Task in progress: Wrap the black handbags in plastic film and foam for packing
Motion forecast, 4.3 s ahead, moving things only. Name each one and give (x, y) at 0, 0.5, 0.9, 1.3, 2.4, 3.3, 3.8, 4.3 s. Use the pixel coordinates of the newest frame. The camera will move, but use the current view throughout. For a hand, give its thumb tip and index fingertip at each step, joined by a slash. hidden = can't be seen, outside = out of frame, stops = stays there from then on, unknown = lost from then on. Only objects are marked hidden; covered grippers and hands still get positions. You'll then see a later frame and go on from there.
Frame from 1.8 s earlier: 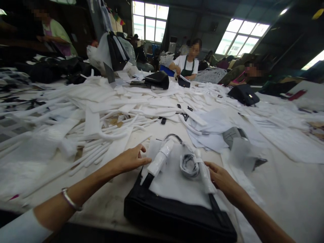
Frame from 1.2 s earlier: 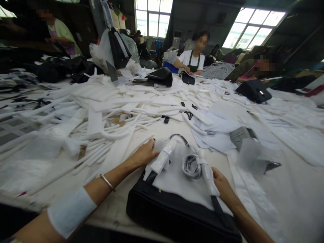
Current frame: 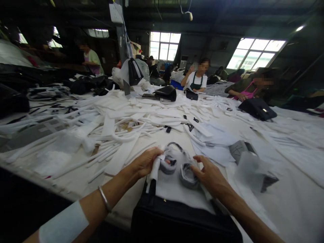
black handbag with wrapped straps: (181, 199) (181, 205) (179, 204) (176, 207) (179, 200) (180, 195) stops
left hand: (166, 156)/(166, 155) (170, 168)/(170, 153) (168, 180)/(170, 163) (176, 216)/(182, 176) outside/(181, 187) (177, 233)/(172, 208) (174, 228)/(173, 192) (144, 182)/(150, 185)
right hand: (193, 165)/(193, 159) (179, 173)/(178, 156) (177, 179)/(175, 161) outside/(187, 188) (192, 203)/(184, 207) unknown

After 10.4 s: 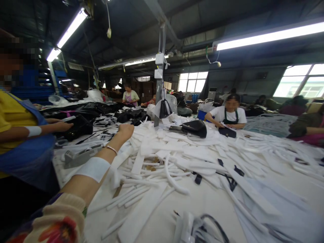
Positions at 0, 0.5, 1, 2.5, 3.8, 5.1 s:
black handbag with wrapped straps: (195, 232) outside outside outside outside outside
white foam tube: (127, 134) (152, 210) outside outside hidden hidden
left hand: (136, 131)/(134, 129) (136, 207)/(139, 204) (136, 242)/outside outside outside outside

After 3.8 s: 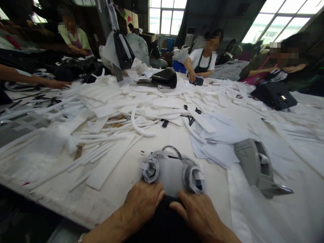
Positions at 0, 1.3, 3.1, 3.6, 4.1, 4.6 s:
black handbag with wrapped straps: (170, 202) (168, 209) (162, 201) (173, 187) (171, 200) (168, 194)
left hand: (160, 191)/(158, 195) (144, 196)/(140, 192) (186, 212)/(196, 203) (160, 184)/(161, 163) (155, 174)/(150, 156) (122, 173)/(125, 162)
right hand: (174, 203)/(182, 205) (159, 230)/(164, 201) (152, 191)/(148, 170) (147, 171)/(143, 157) (179, 177)/(173, 151) (150, 195)/(152, 172)

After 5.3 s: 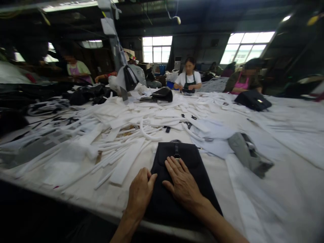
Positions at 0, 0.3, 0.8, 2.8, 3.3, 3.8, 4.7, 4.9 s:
black handbag with wrapped straps: (181, 184) (185, 184) (187, 185) (177, 165) (174, 161) (176, 167) (176, 175) (175, 173)
left hand: (152, 175)/(150, 180) (157, 164)/(154, 163) (169, 165)/(169, 152) (171, 174)/(175, 175) unknown
right hand: (165, 181)/(165, 162) (162, 178)/(165, 160) (200, 180)/(203, 163) (191, 177)/(187, 177) (187, 173)/(182, 168) (195, 181)/(186, 174) (183, 165)/(174, 160) (184, 161)/(175, 157)

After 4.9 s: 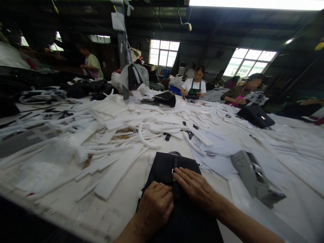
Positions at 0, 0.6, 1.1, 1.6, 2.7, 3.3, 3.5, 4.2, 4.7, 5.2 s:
black handbag with wrapped straps: (177, 199) (175, 178) (177, 173) (178, 170) (171, 207) stops
translucent white wrapping sheet: (215, 148) (215, 148) (215, 148) (219, 147) (208, 159) (182, 194) (181, 181) (204, 182) (179, 172) (181, 177)
left hand: (171, 197)/(176, 198) (169, 193)/(174, 196) (183, 183)/(183, 173) (182, 184)/(185, 172) (180, 178)/(177, 162) (165, 165)/(168, 158) (169, 170)/(170, 166) (160, 167)/(163, 151) (158, 160)/(152, 151) (160, 160)/(153, 152)
right hand: (186, 180)/(176, 173) (174, 184)/(167, 172) (171, 186)/(167, 174) (214, 152)/(207, 148) (199, 139)/(199, 141) (161, 161)/(160, 159) (174, 145)/(176, 142) (199, 144)/(198, 146) (195, 148)/(195, 147) (179, 179)/(171, 166)

